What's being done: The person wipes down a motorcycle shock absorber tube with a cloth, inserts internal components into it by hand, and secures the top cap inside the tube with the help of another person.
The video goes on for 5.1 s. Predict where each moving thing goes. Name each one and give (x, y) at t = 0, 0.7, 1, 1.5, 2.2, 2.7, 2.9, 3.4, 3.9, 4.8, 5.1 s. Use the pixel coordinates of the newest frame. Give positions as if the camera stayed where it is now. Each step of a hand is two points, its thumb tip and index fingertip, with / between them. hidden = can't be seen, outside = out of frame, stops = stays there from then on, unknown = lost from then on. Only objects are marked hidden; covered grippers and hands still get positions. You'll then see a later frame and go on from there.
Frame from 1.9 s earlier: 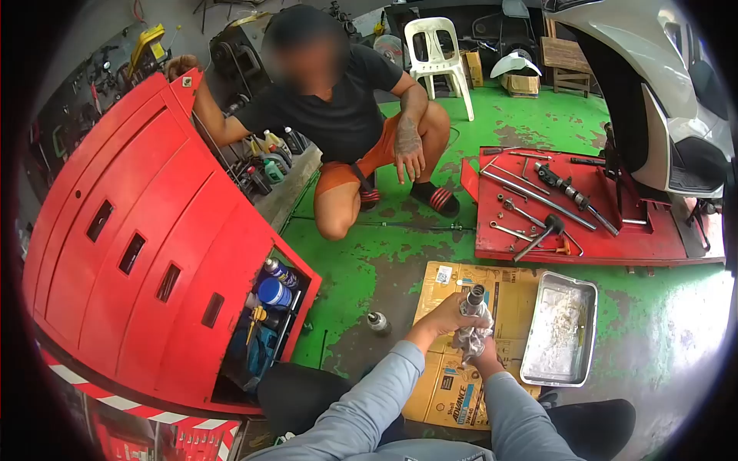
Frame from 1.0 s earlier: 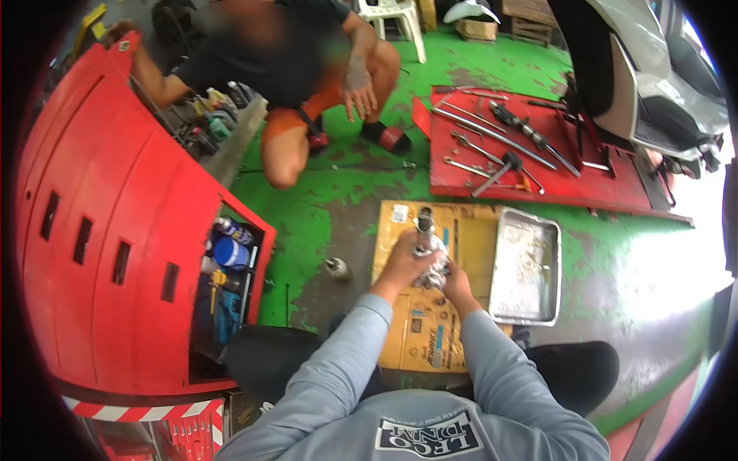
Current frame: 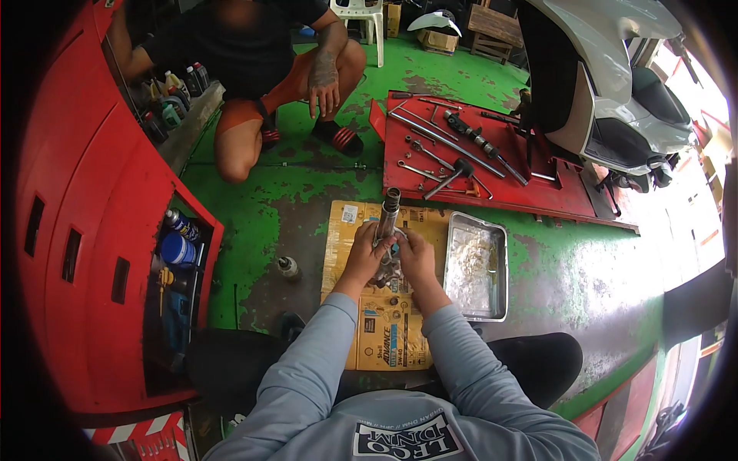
grey-white cloth rag: (389, 265) (388, 260) (386, 261) (397, 265) (392, 267) (397, 266) (394, 265) (391, 264) (350, 232) (341, 211) (351, 226)
left hand: (395, 238)/(386, 227) (391, 236)/(385, 229) (386, 236)/(380, 229) (401, 244)/(394, 234) (405, 246)/(393, 240) (412, 239)/(398, 237) (407, 234)/(392, 234) (398, 241)/(388, 227) (342, 219)/(341, 221) (343, 200)/(335, 184) (347, 214)/(349, 207)
right hand: (397, 236)/(398, 232) (411, 222)/(404, 225) (392, 231)/(392, 231) (399, 228)/(402, 235) (411, 226)/(417, 207) (408, 227)/(410, 216) (418, 216)/(413, 211) (383, 232)/(386, 219) (399, 213)/(396, 206) (392, 217)/(389, 212) (390, 220)/(387, 213)

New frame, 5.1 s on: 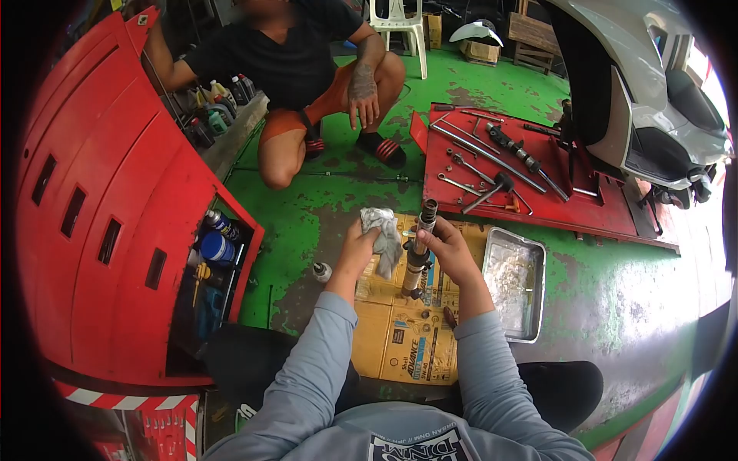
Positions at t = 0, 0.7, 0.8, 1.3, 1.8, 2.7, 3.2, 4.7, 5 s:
grey-white cloth rag: (383, 236) (382, 243) (381, 242) (378, 252) (380, 253) (379, 275) (382, 287) (379, 299) (379, 299)
left hand: (379, 225)/(382, 218) (394, 246)/(380, 227) (393, 251)/(390, 233) (358, 231)/(384, 229) (367, 233)/(386, 225) (373, 235)/(382, 245) (383, 251)/(385, 263) (425, 252)/(420, 247) (425, 254)/(421, 245)
right hand: (419, 232)/(417, 226) (419, 233)/(418, 227) (418, 233)/(418, 229) (417, 233)/(417, 229) (417, 232)/(417, 227) (414, 234)/(415, 230) (414, 235)/(414, 229) (424, 305)/(432, 305) (379, 322)/(373, 305)

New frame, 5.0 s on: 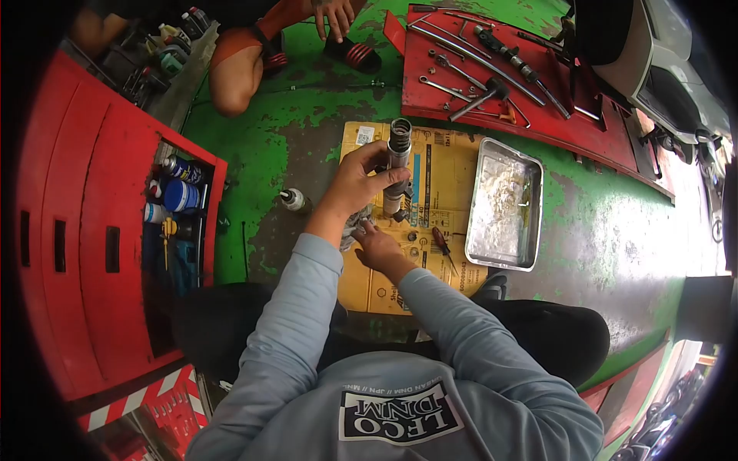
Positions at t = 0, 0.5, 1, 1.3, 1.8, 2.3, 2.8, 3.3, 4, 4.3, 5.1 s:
grey-white cloth rag: (355, 225) (358, 239) (367, 249) (367, 249) (367, 249) (367, 249) (380, 234) stops
right hand: (361, 251)/(352, 232) (370, 258)/(377, 246) (409, 234)/(413, 235) (409, 233)/(412, 235) (390, 260)/(394, 254) (373, 259)/(381, 245) (407, 233)/(417, 231) (416, 242)/(420, 231) stops

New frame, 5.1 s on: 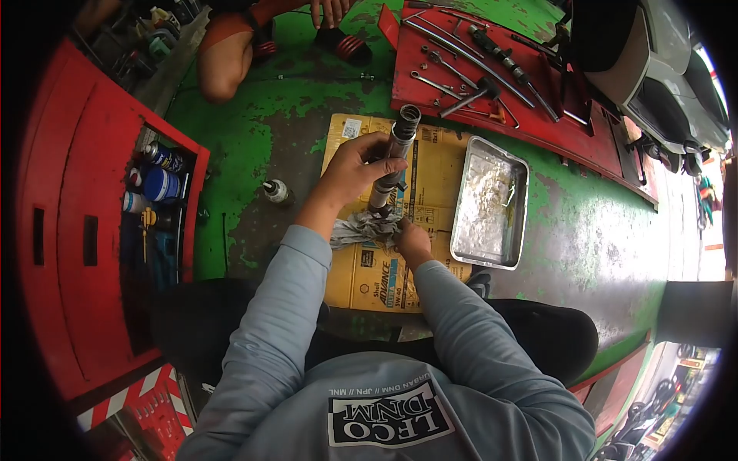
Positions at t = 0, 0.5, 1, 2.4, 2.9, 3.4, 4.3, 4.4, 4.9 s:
metal shock absorber tube: (393, 158) (396, 156) (396, 160) (392, 161) (391, 161) (386, 168) (378, 176) (378, 176) (375, 170)
left hand: (402, 166)/(400, 153) (406, 167)/(402, 154) (406, 168)/(402, 155) (405, 166)/(402, 151) (404, 167)/(401, 154) (405, 169)/(403, 159) (401, 159)/(391, 164) (400, 157)/(391, 163) (395, 156)/(385, 166)
right hand: (396, 235)/(401, 227) (391, 241)/(398, 230) (388, 235)/(393, 228) (378, 254)/(380, 247) (401, 247)/(405, 246) (419, 228)/(421, 232) (417, 232)/(421, 233) (416, 234)/(420, 234) (408, 248)/(409, 238)

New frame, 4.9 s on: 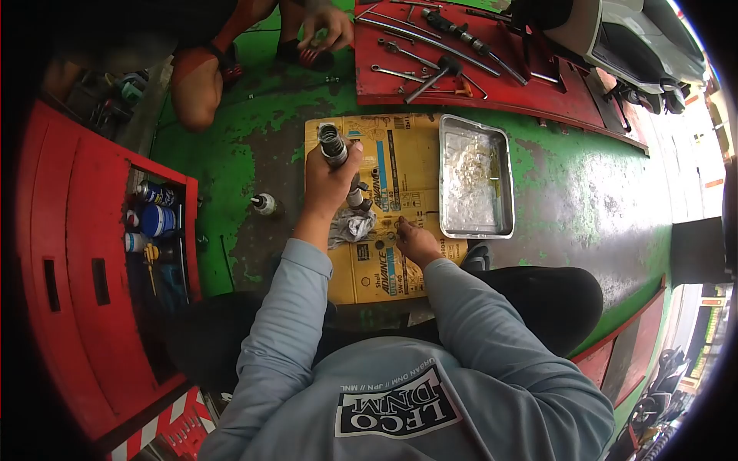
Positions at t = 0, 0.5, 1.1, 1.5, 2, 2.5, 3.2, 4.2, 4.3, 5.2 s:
metal shock absorber tube: (341, 164) (332, 177) (343, 169) (339, 165) (335, 161) (338, 158) (340, 157) (342, 170) stops
left hand: (358, 147)/(350, 159) (343, 160)/(339, 173) (362, 162)/(352, 169) (359, 150)/(351, 161) (354, 147)/(349, 161) (353, 141)/(352, 158) (361, 143)/(356, 160) (366, 155)/(356, 173) unknown
right hand: (399, 235)/(398, 225) (393, 199)/(396, 198) (347, 144)/(348, 133) (346, 138)/(350, 135) (342, 155)/(336, 161) (349, 156)/(342, 164) (347, 157)/(334, 156) (348, 163)/(339, 164) (347, 164)/(339, 166) (350, 148)/(349, 154)

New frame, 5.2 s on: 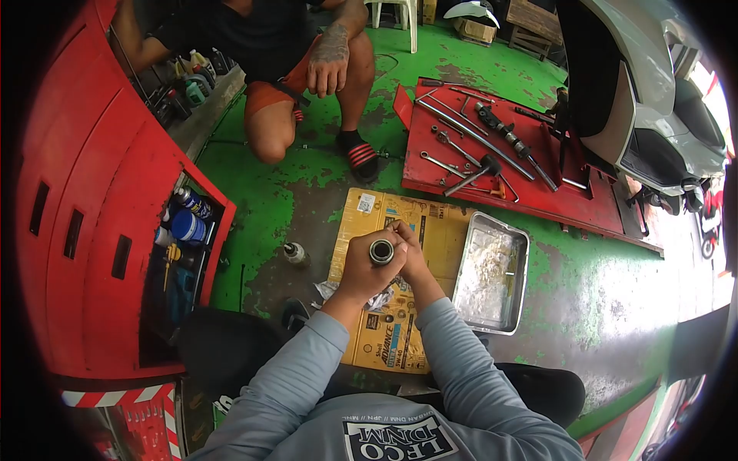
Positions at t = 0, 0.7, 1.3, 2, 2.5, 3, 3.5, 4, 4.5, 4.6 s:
metal shock absorber tube: (382, 252) (386, 289) (386, 291) (391, 291) (393, 289) (390, 276) (391, 256) (388, 250) stops
small round metal cap: (391, 224) hidden hidden hidden hidden hidden (416, 191) (386, 240) (378, 244) (377, 245)
left hand: (404, 245)/(395, 257) (408, 283)/(395, 290) (407, 283)/(396, 289) (416, 285)/(404, 291) (416, 284)/(403, 291) (412, 268)/(399, 277) (412, 252)/(400, 260) (413, 243)/(409, 238) (406, 249)/(403, 240) (405, 246)/(403, 240)
right hand: (388, 230)/(386, 235) (374, 250)/(372, 257) (377, 247)/(375, 254) (379, 247)/(378, 253) (381, 246)/(381, 252) (381, 241)/(380, 249) (420, 194)/(414, 190) (395, 243)/(398, 229) (381, 247)/(388, 232) (380, 248)/(387, 233)

